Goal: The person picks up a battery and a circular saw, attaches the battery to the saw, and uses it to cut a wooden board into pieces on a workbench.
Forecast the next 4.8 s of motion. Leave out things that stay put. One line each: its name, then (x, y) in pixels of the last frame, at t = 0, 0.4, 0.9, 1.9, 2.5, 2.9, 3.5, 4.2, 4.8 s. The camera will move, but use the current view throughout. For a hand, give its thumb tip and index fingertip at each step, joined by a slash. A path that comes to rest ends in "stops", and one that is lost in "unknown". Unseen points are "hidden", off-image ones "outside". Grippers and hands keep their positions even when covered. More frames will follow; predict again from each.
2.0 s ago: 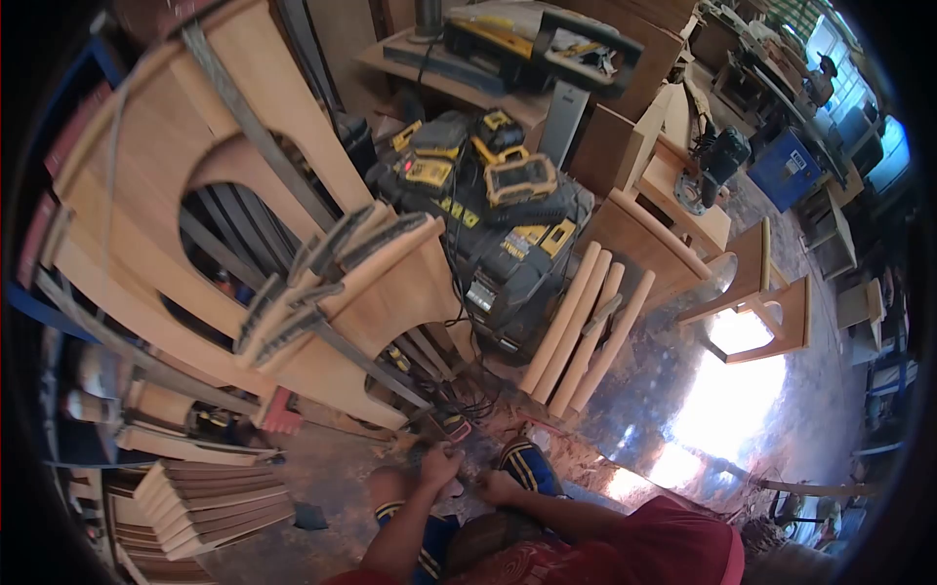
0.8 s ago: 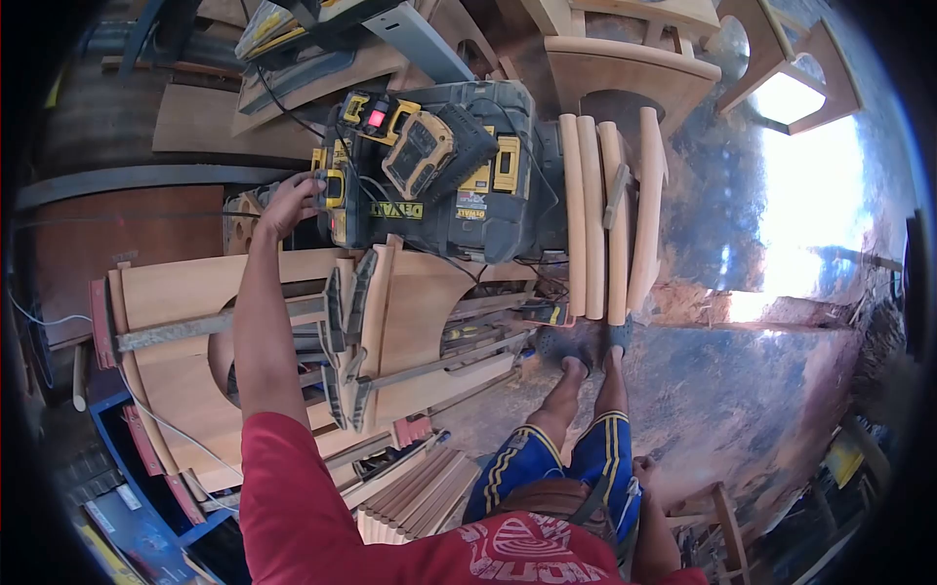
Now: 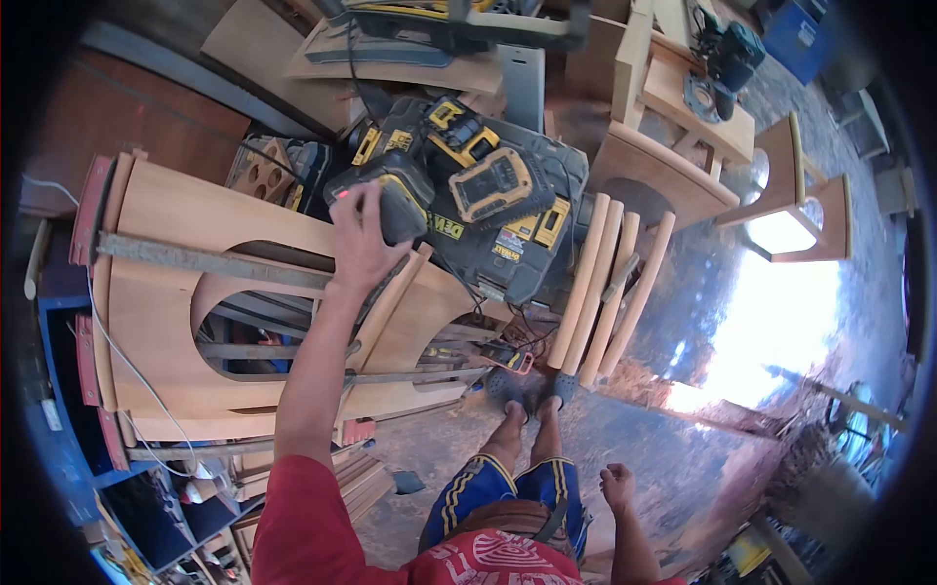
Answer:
yellow and black battery pack: (398, 209) (407, 235) (407, 230) (421, 245) (417, 248) (405, 212) (404, 188) (430, 249) (463, 514)
black and yellow battery charger: (375, 178) (378, 203) (374, 200) (383, 213) (381, 214) (366, 195) (346, 206) (353, 209) (276, 484)
left hand: (405, 238)/(376, 179) (406, 252)/(391, 223) (404, 255)/(391, 213) (408, 259)/(416, 240) (410, 263)/(397, 236) (403, 237)/(361, 185) (400, 238)/(364, 180) (409, 228)/(373, 178) (433, 573)/(411, 539)
right hand: (604, 473)/(607, 469) (595, 465)/(601, 460) (588, 476)/(594, 471) (557, 451)/(562, 448) (478, 356)/(493, 338) (393, 224)/(410, 240) (389, 189)/(413, 204) (407, 298)/(421, 294) (484, 549)/(476, 531)

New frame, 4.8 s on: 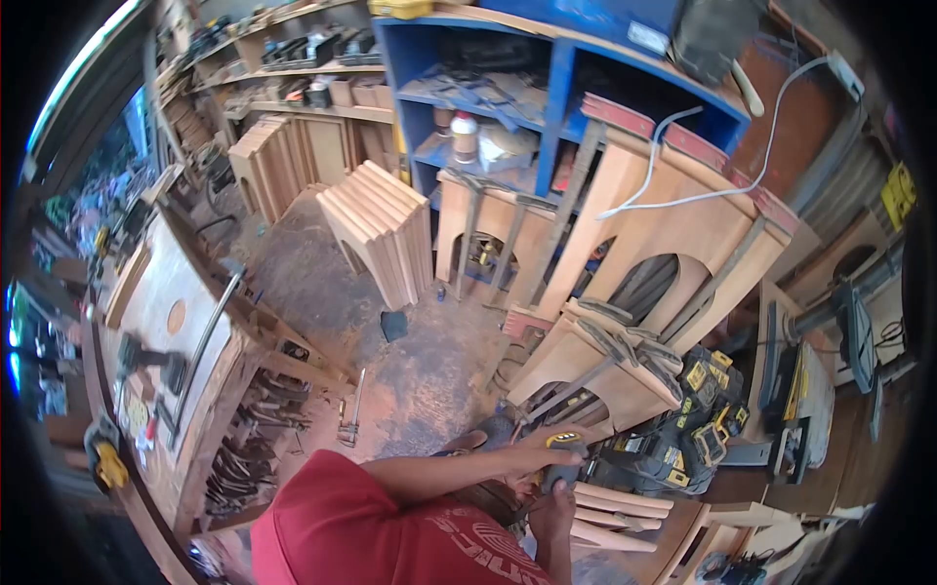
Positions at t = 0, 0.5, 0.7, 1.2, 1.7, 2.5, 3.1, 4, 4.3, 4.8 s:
yellow and black battery pack: (564, 459) (408, 534) (335, 571) outside outside outside (112, 525) (97, 497) stops
left hand: (577, 461)/(589, 438) (395, 537)/(403, 507) outside/(310, 552) unknown
right hand: (561, 485)/(551, 470) (404, 550)/(415, 521) (348, 578)/(347, 560) outside unknown

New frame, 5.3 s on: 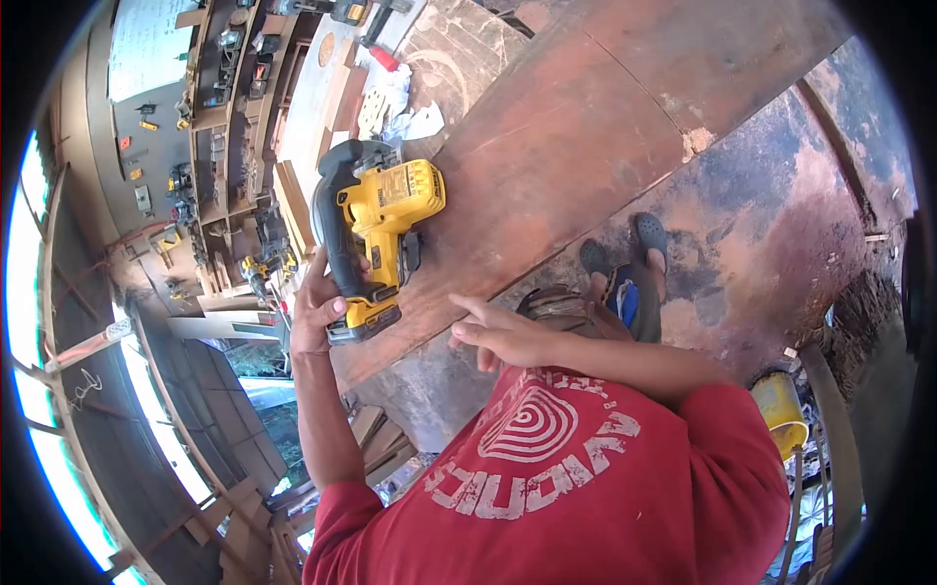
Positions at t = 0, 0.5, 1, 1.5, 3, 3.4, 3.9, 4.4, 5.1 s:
yellow and black battery pack: (366, 320) (360, 316) (375, 332) (363, 327) (375, 352) (410, 354) (415, 379) hidden (832, 457)
yellow cordless circular saw: (373, 219) (369, 220) (375, 227) (371, 224) (365, 241) (369, 245) (374, 248) (868, 438) (776, 254)
long reddish-brown wooden board: (505, 175) (505, 175) (505, 175) (505, 175) (505, 175) (505, 175) (505, 175) (541, 164) (533, 167)
left hand: (350, 303)/(343, 238) (341, 295)/(340, 231) (360, 313)/(344, 243) (348, 311)/(343, 237) (318, 325)/(347, 260) (347, 346)/(365, 290) (330, 363)/(333, 341) (401, 266)/(394, 255) (413, 220)/(390, 215)
right hand: (453, 326)/(455, 299) (475, 331)/(472, 287) (439, 353)/(441, 294) (401, 359)/(407, 283) (398, 363)/(373, 348) (335, 275)/(346, 245) (330, 308)/(322, 257) unknown

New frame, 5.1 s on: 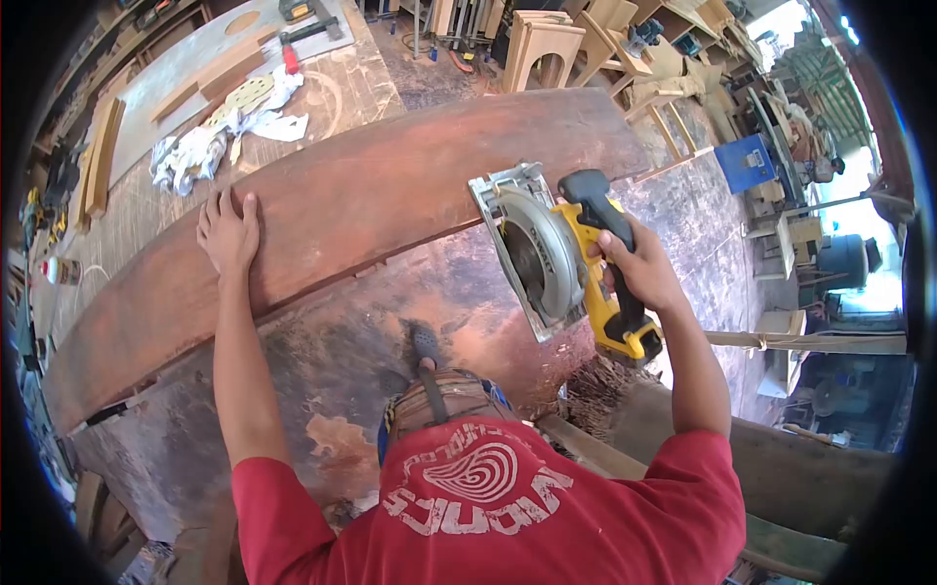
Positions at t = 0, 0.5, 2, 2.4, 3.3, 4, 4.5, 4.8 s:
yellow and black battery pack: (635, 344) (626, 351) (623, 298) (613, 278) (573, 183) (569, 140) (609, 351) hidden
yellow cordless circular saw: (556, 252) (554, 265) (545, 219) (534, 198) (499, 116) (526, 62) (609, 282) (587, 412)
long reddish-brown wooden board: (337, 212) (326, 204) (336, 204) (334, 205) (324, 216) (268, 249) (260, 236) (244, 231)
left hand: (249, 198)/(224, 188) (249, 199)/(223, 188) (254, 204)/(222, 192) (255, 204)/(223, 193) (253, 201)/(222, 191) (257, 198)/(225, 187) (243, 201)/(217, 194) (189, 295)/(173, 310)
right hand: (600, 238)/(600, 231) (590, 235)/(597, 235) (576, 182)/(586, 185) (568, 161)/(577, 164) (517, 78)/(529, 88) (544, 56)/(571, 40) (628, 283)/(648, 271) (595, 401)/(604, 401)

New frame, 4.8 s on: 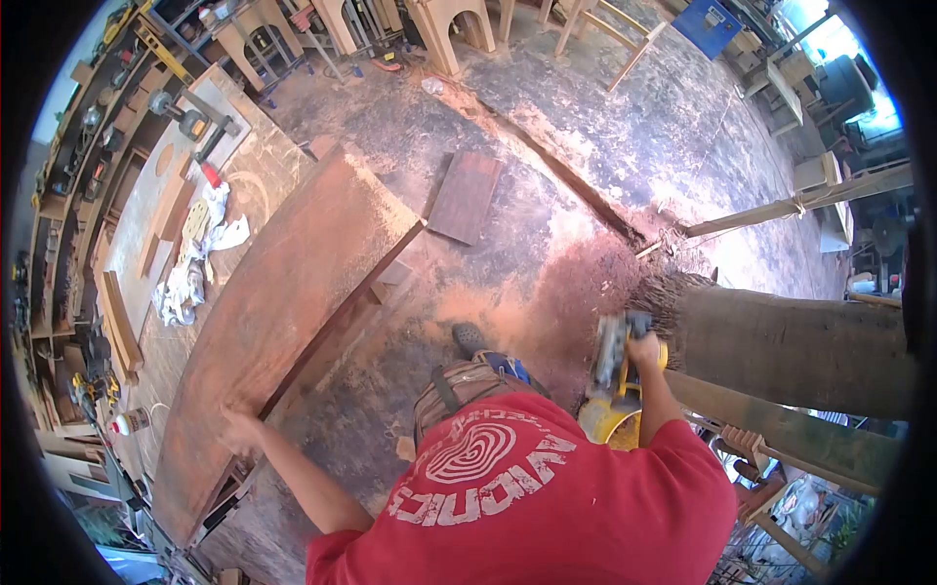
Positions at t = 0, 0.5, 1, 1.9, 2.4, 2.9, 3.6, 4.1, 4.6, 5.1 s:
yellow cordless circular saw: (624, 355) (631, 314) (636, 278) (621, 116) (631, 96) (641, 111) (634, 179) (601, 208) (596, 241) (621, 288)
long reddish-brown wooden board: (263, 314) (271, 307) (289, 268) (378, 160) (449, 105) (363, 239) (363, 239) (363, 239) (344, 250) (353, 211)
left hand: (223, 397)/(219, 411) (262, 361)/(277, 347) (341, 272)/(352, 269) (468, 114)/(468, 126) (557, 46)/(550, 62) (540, 104)/(531, 119) (349, 464)/(351, 465) (284, 517)/(298, 515) (202, 420)/(206, 432) (518, 221)/(542, 194)
right hand: (627, 343)/(639, 338) (619, 414)/(621, 419) (639, 281)/(644, 289) (619, 112)/(626, 113) (633, 94)/(634, 91) (641, 111)/(651, 109) (643, 174)/(641, 168) (615, 204)/(615, 198) (616, 225)/(618, 211) (635, 276)/(639, 257)

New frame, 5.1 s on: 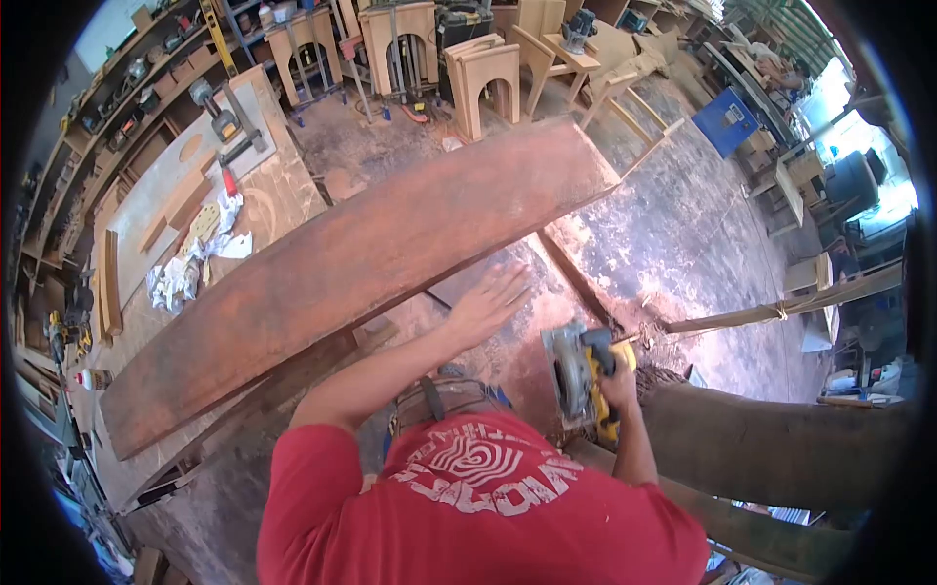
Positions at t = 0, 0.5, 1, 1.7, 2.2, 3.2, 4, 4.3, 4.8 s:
yellow and black battery pack: (612, 434) (615, 411) (619, 372) (578, 282) (579, 292) (578, 286) (578, 289) (573, 286) (569, 284)
yellow cordless circular saw: (586, 380) (599, 425) (539, 296) (485, 231) (485, 238) (489, 229) (485, 235) (482, 234) (477, 233)
long reddish-brown wooden board: (351, 263) (329, 241) (331, 243) (326, 250) (325, 247) (336, 251) (328, 241) stops
left hand: (497, 306)/(524, 285) (471, 210)/(496, 184) (290, 220)/(269, 216) stops
right hand: (601, 371)/(608, 353) (615, 425)/(620, 406) (578, 292)/(583, 271) (506, 197)/(514, 194) (511, 211)/(518, 202) (519, 213)/(524, 201) (508, 205)/(518, 193) (503, 203)/(513, 188) (497, 200)/(506, 192)

